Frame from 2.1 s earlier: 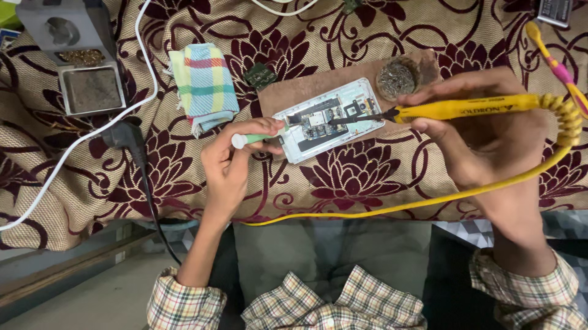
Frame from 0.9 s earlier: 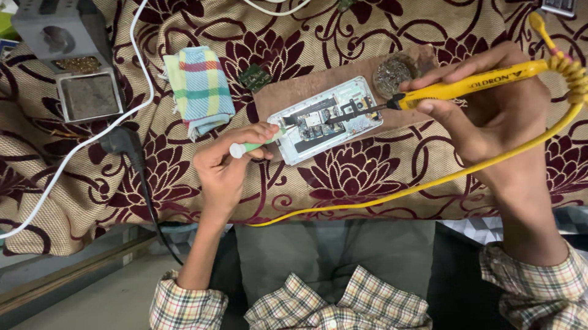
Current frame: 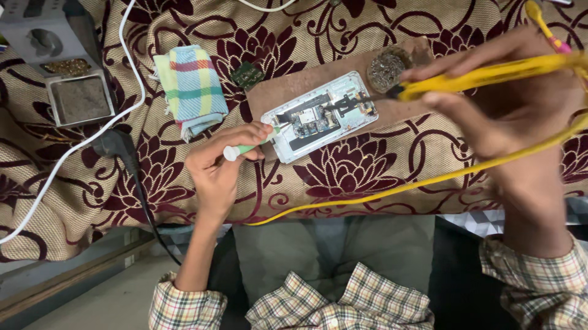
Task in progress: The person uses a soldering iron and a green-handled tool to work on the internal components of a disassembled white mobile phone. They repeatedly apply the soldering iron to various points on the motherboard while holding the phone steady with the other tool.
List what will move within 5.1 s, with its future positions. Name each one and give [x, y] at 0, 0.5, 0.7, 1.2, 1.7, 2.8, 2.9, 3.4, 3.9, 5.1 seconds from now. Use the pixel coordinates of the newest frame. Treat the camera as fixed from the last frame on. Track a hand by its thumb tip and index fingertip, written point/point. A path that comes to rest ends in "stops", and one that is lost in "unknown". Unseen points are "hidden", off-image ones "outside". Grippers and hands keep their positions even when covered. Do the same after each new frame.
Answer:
yellow soldering iron: [455, 82] [500, 46] [497, 43] [434, 96] [420, 100] stops
right hand: [437, 88]/[464, 65] [477, 53]/[507, 43] [477, 51]/[509, 41] [423, 102]/[451, 87] [404, 106]/[428, 86] [400, 112]/[425, 92] [400, 111]/[423, 92] stops

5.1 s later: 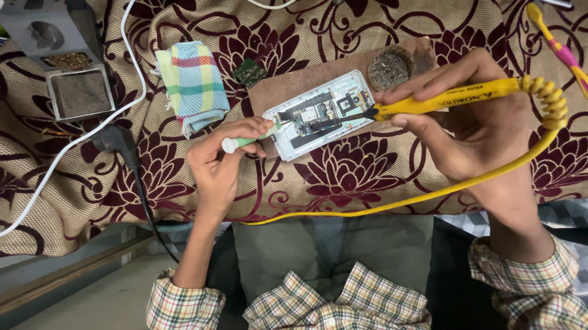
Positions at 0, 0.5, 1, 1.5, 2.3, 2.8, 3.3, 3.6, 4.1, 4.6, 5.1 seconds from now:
yellow soldering iron: [422, 105] [421, 104] [421, 104] [421, 104] [421, 105] [419, 105] [420, 103] [420, 103] [419, 103] [420, 103] [515, 74]
right hand: [404, 110]/[424, 91] [403, 112]/[425, 90] [404, 111]/[423, 91] [403, 112]/[423, 91] [405, 111]/[426, 90] [404, 112]/[426, 90] [404, 111]/[426, 87] [403, 109]/[428, 87] [404, 110]/[425, 86] [403, 110]/[426, 85] [485, 82]/[487, 59]

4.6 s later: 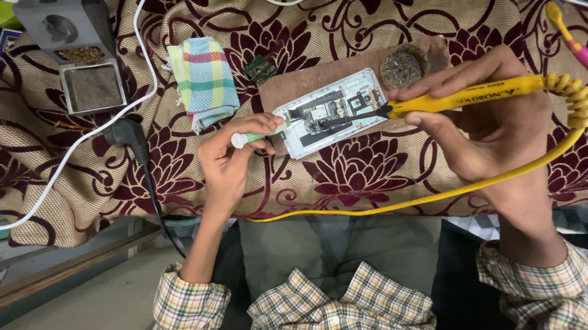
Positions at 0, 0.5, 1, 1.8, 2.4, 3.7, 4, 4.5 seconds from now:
yellow soldering iron: [436, 102] [536, 73] [522, 41] [514, 44] [459, 87] [452, 86] [459, 78] [457, 80]
right hand: [418, 108]/[443, 83] [503, 81]/[507, 57] [497, 57]/[516, 47] [500, 60]/[517, 51] [444, 85]/[471, 74] [434, 89]/[463, 73] [439, 82]/[473, 63] [436, 85]/[470, 65]

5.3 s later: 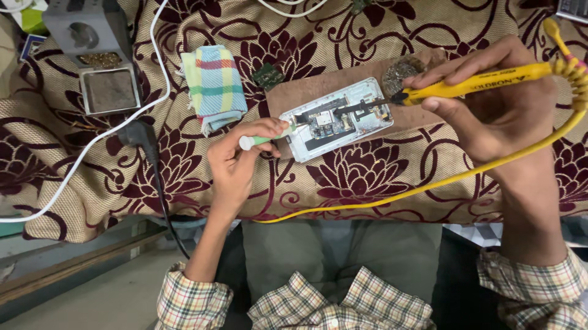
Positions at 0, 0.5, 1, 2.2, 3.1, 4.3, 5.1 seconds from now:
yellow soldering iron: [448, 89] [439, 87] [459, 72] [544, 52] [499, 53] [409, 122] [403, 129]
green-handled screwdriver: [268, 137] [258, 131] [266, 114] [258, 115] [257, 114] [262, 113] [265, 113]
left hand: [264, 140]/[273, 134] [254, 130]/[262, 130] [260, 117]/[268, 113] [255, 119]/[260, 111] [255, 115]/[259, 110] [257, 115]/[263, 106] [262, 115]/[266, 107]
right hand: [430, 90]/[456, 72] [430, 95]/[454, 71] [453, 82]/[479, 59] [519, 54]/[561, 43] [479, 57]/[515, 41] [396, 128]/[418, 112] [393, 133]/[416, 121]

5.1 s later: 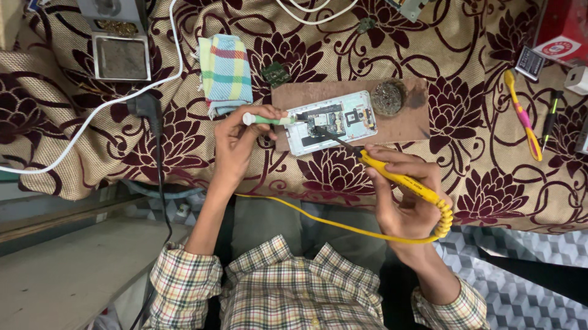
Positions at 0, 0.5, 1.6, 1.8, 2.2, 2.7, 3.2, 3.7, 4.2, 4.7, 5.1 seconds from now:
yellow soldering iron: [380, 167] [379, 168] [384, 159] [388, 158] [385, 155] [389, 150] [394, 153] [392, 158] [420, 151] [481, 119] [463, 117]
right hand: [373, 167]/[391, 165] [370, 167]/[388, 167] [375, 159]/[393, 152] [378, 159]/[398, 149] [379, 156]/[397, 148] [381, 152]/[406, 142] [383, 154]/[405, 147] [378, 158]/[400, 150] [407, 152]/[435, 142] [466, 116]/[500, 113] [450, 118]/[475, 116]

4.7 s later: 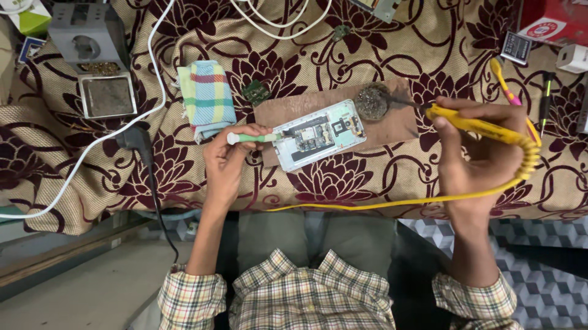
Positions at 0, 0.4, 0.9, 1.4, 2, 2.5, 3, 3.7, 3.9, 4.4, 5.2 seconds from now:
yellow soldering iron: [455, 118] [440, 117] [444, 120] [370, 176] [354, 190] [345, 193] [358, 178] [358, 173] [359, 173] [358, 175] [356, 179]
right hand: [440, 117]/[471, 111] [427, 119]/[451, 115] [427, 118]/[451, 116] [362, 181]/[377, 171] [342, 193]/[360, 187] [333, 189]/[349, 191] [349, 178]/[383, 173] [347, 173]/[376, 166] [348, 174]/[377, 167] [348, 175]/[378, 171] [345, 179]/[374, 174]

